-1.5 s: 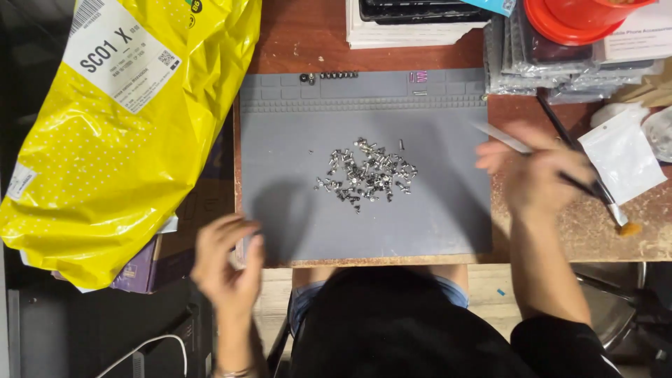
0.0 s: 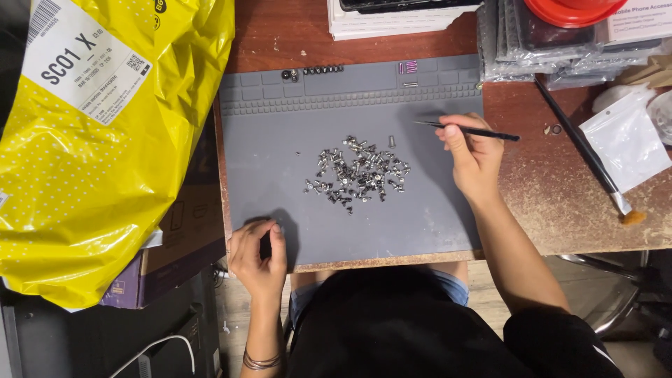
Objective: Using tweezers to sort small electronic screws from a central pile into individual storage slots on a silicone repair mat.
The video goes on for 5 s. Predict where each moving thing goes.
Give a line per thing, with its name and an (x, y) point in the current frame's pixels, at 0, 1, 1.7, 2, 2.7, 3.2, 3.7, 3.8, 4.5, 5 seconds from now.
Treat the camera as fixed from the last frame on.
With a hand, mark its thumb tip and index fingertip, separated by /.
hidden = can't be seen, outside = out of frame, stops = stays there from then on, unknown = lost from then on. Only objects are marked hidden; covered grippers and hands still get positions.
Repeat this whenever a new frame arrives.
black tweezers: (467, 130) (431, 150) (317, 44) (274, 39) (265, 46) (270, 48) (262, 56) (264, 54) (397, 164) (399, 167)
long silver screw: (392, 141) (391, 142) (288, 76) (272, 74) (267, 75) (271, 75) stops
right hand: (449, 125)/(442, 120) (413, 146)/(414, 144) (305, 53)/(304, 58) (265, 56)/(266, 61) (257, 58)/(262, 63) (264, 61)/(266, 65) (262, 67)/(271, 68) (259, 66)/(269, 64) (374, 171)/(370, 171) (378, 167)/(375, 170)

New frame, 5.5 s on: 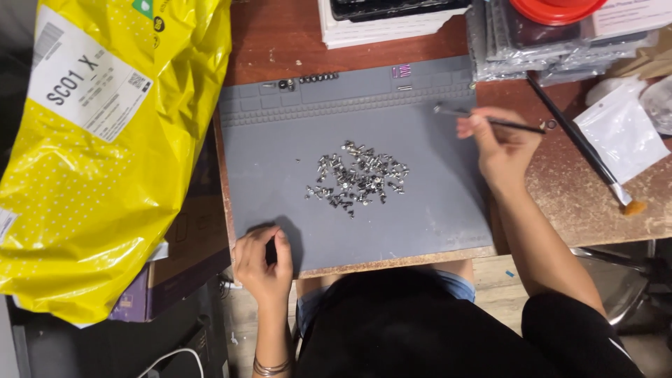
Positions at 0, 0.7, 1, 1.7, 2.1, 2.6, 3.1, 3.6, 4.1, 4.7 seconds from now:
black tweezers: (491, 120) (516, 96) (516, 97) (511, 102) (535, 97) (477, 125) (442, 153) (430, 167) (427, 163) (401, 159)
small silver screw: (437, 108) (464, 82) (465, 83) (456, 88) (486, 75) (420, 127) (391, 159) hidden hidden hidden
right hand: (468, 112)/(468, 108) (500, 89)/(498, 89) (500, 88)/(501, 89) (496, 93)/(497, 93) (519, 87)/(519, 86) (460, 123)/(458, 121) (416, 158)/(418, 153) (399, 169)/(400, 169) (399, 163)/(396, 158) (387, 156)/(382, 151)

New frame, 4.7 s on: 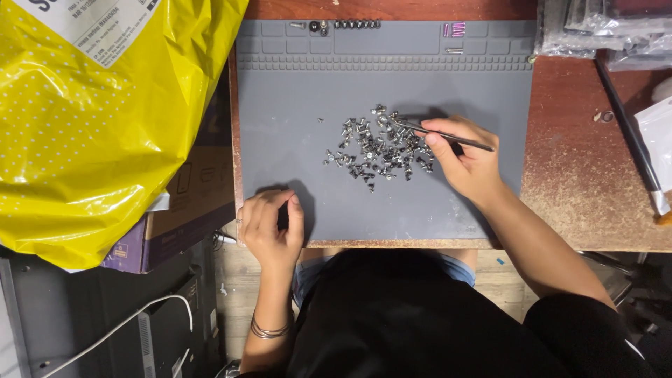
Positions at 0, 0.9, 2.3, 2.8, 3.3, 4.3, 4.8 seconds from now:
black tweezers: (444, 135) (435, 142) (490, 169) (483, 158) (470, 154) (306, 72) (323, 66)
small silver screw: hidden hidden hidden hidden (420, 132) (277, 58) (297, 54)
right hand: (429, 130)/(423, 124) (421, 137)/(417, 129) (468, 160)/(463, 166) (466, 151)/(460, 151) (454, 148)/(449, 149) (291, 68)/(287, 71) (309, 62)/(303, 63)

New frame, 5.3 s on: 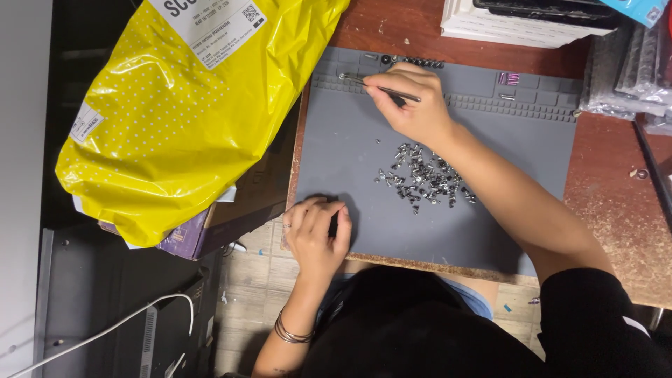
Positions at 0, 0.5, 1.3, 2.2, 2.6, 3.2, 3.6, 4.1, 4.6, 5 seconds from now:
black tweezers: (382, 89) (352, 84) (355, 86) (606, 230) (586, 223) (570, 221) (561, 221) (496, 208) (440, 200) (448, 197)
yellow plastic mailer bag: (193, 103) (193, 103) (193, 103) (122, 70) (132, 19) (164, 2) (168, 22) stops
small silver screw: (341, 76) (315, 77) stops
left hand: (343, 207)/(344, 207) (342, 207)/(343, 207) (343, 207)/(344, 207) (106, 36)/outside (130, 118)/(142, 101) (146, 104)/(152, 101) (142, 83)/(157, 95) (310, 203)/(310, 193) (342, 203)/(341, 201) (339, 202)/(340, 200)
right hand: (368, 85)/(366, 84) (339, 83)/(336, 81) (344, 85)/(342, 79) (592, 221)/(595, 213) (575, 216)/(574, 207) (560, 214)/(558, 206) (551, 215)/(549, 207) (480, 203)/(483, 198) (427, 195)/(425, 190) (433, 188)/(431, 183)

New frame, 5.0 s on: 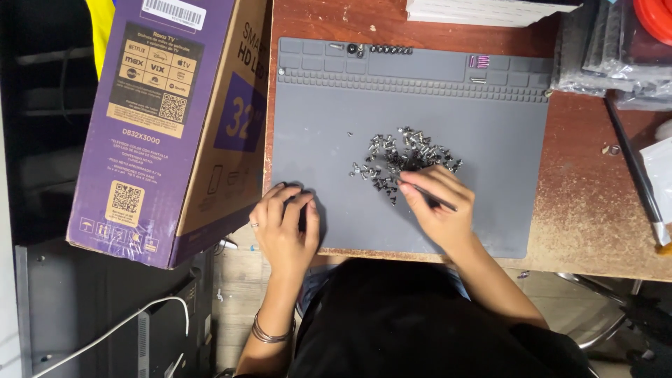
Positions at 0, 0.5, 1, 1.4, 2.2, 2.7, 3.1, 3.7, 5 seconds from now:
black tweezers: (418, 189) (467, 163) (466, 162) (473, 160) (347, 73) (340, 73) (316, 78) (312, 81) (466, 141)
small silver screw: hidden hidden hidden (423, 132) (303, 81) (298, 74) (283, 78) stops
right hand: (403, 181)/(400, 176) (453, 154)/(455, 151) (451, 154)/(453, 152) (457, 151)/(458, 147) (337, 75)/(333, 72) (329, 75)/(325, 70) (303, 80)/(299, 76) (296, 82)/(293, 79) (450, 138)/(450, 137)

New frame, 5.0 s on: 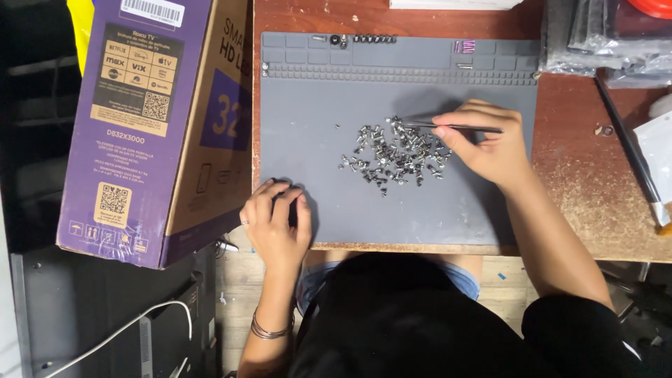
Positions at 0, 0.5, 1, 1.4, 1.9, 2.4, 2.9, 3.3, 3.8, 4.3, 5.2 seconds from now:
black tweezers: (452, 126) (450, 128) (452, 109) (329, 74) (304, 70) (307, 72) (309, 74) (309, 74) (311, 76) (307, 75) (300, 77)
small silver screw: (397, 121) (402, 120) (393, 107) (285, 79) (265, 72) stops
right hand: (435, 124)/(435, 123) (432, 125)/(432, 124) (431, 109)/(431, 106) (316, 76)/(315, 73) (293, 73)/(288, 69) (295, 74)/(291, 70) (298, 75)/(295, 71) (297, 76)/(294, 71) (300, 76)/(297, 73) (297, 75)/(294, 71) (290, 78)/(286, 75)

